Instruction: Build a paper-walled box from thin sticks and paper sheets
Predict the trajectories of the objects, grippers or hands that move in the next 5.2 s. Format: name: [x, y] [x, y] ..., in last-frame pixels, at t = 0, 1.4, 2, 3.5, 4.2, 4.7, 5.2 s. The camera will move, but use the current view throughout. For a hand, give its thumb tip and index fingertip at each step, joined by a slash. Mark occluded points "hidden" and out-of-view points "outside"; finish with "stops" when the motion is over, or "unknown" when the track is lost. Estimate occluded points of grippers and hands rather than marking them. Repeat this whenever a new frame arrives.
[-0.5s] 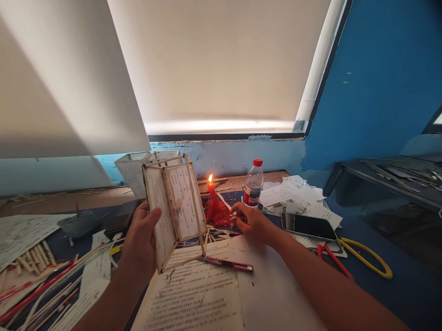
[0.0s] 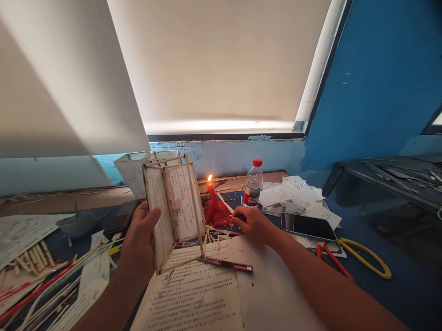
right hand: [234, 222]/[235, 224] [236, 214]/[233, 217] [242, 211]/[237, 216] [243, 213]/[238, 217] [240, 213]/[231, 208] [244, 216]/[233, 210] [295, 235]/[292, 215]

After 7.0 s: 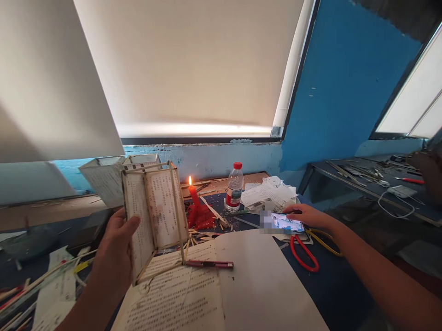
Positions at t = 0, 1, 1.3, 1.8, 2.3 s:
right hand: [285, 216]/[283, 213] [287, 214]/[286, 213] [301, 221]/[294, 215] [297, 219]/[293, 215] [293, 218]/[291, 216]

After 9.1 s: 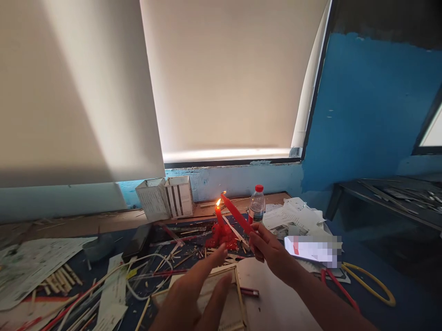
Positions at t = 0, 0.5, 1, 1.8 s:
long red candle: [238, 217] [220, 209] [204, 207] [162, 242]
left hand: [228, 265]/[227, 240] [227, 212]/[226, 209] [207, 213]/[209, 209] [160, 250]/[163, 243]
right hand: [250, 231]/[246, 236] [239, 235]/[229, 237] [246, 233]/[240, 246] [243, 237]/[239, 250]

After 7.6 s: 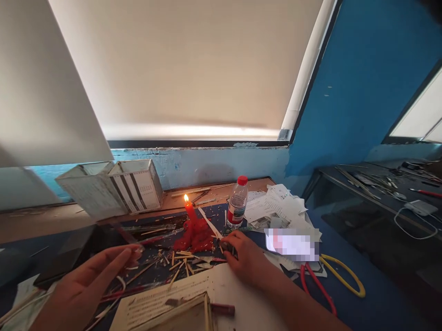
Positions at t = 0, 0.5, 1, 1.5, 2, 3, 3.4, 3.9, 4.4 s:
paper-walled stick box frame: [181, 317] [181, 317] [181, 317] [181, 317] [181, 317] [181, 317] [181, 317] [186, 328] [209, 324]
short thin stick: hidden [226, 219] [198, 256] [215, 251] [224, 221] [216, 246] [216, 252] [216, 249] [216, 244]
right hand: [227, 253]/[220, 243] [229, 236]/[220, 232] [203, 256]/[201, 252] [204, 258]/[200, 255] [228, 235]/[222, 231] [227, 242]/[219, 238] [229, 246]/[220, 239] [217, 257]/[211, 245] [220, 253]/[215, 248]

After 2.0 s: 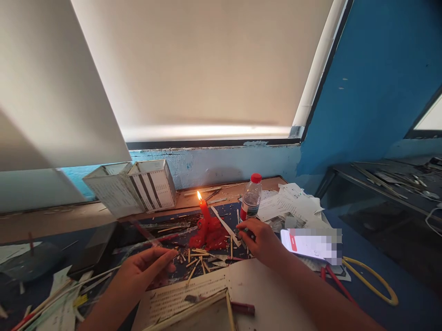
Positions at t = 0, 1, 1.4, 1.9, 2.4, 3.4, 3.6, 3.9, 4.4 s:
paper-walled stick box frame: [200, 315] [200, 315] [200, 315] [206, 324] [232, 321] hidden hidden hidden hidden
short thin stick: [238, 219] [231, 244] [231, 249] [230, 246] [231, 242] [209, 261] [207, 260] stops
left hand: [178, 254]/[176, 258] [171, 244]/[187, 261] [158, 307]/[186, 284] [169, 324]/[191, 301] [180, 292]/[203, 277] [212, 259]/[211, 270] [213, 262]/[210, 273] stops
right hand: [243, 233]/[236, 229] [242, 240]/[233, 236] [243, 245]/[234, 237] [232, 255]/[226, 243] [236, 251]/[230, 245] [213, 274]/[214, 270] [213, 274]/[215, 270] [213, 276]/[214, 272] [214, 271]/[212, 267]

